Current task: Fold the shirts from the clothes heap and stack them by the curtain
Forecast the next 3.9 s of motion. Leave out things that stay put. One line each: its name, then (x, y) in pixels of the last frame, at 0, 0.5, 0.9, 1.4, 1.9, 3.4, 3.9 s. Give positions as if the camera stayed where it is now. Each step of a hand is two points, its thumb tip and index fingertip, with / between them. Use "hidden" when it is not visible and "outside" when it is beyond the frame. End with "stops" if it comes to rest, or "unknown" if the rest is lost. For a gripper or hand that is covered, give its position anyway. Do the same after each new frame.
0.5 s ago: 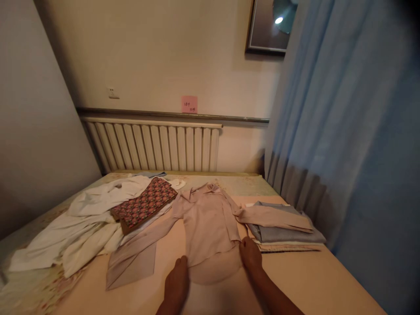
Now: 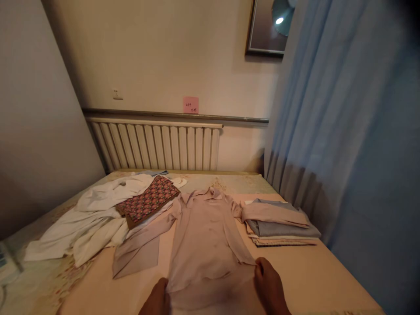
pale pink long-sleeved shirt: (209, 243) (204, 254) (204, 253) (204, 252) (206, 251) (206, 253) (208, 254)
left hand: (162, 296)/(167, 283) (152, 313)/(158, 301) (154, 311)/(156, 300) (155, 310)/(157, 302) (160, 309)/(157, 308) (159, 311)/(160, 312) (157, 314)/(159, 314)
right hand: (258, 266)/(255, 269) (257, 287)/(253, 289) (254, 289)/(251, 286) (259, 288)/(257, 289) (254, 285)/(252, 287) (224, 295)/(224, 297) (234, 313)/(228, 313)

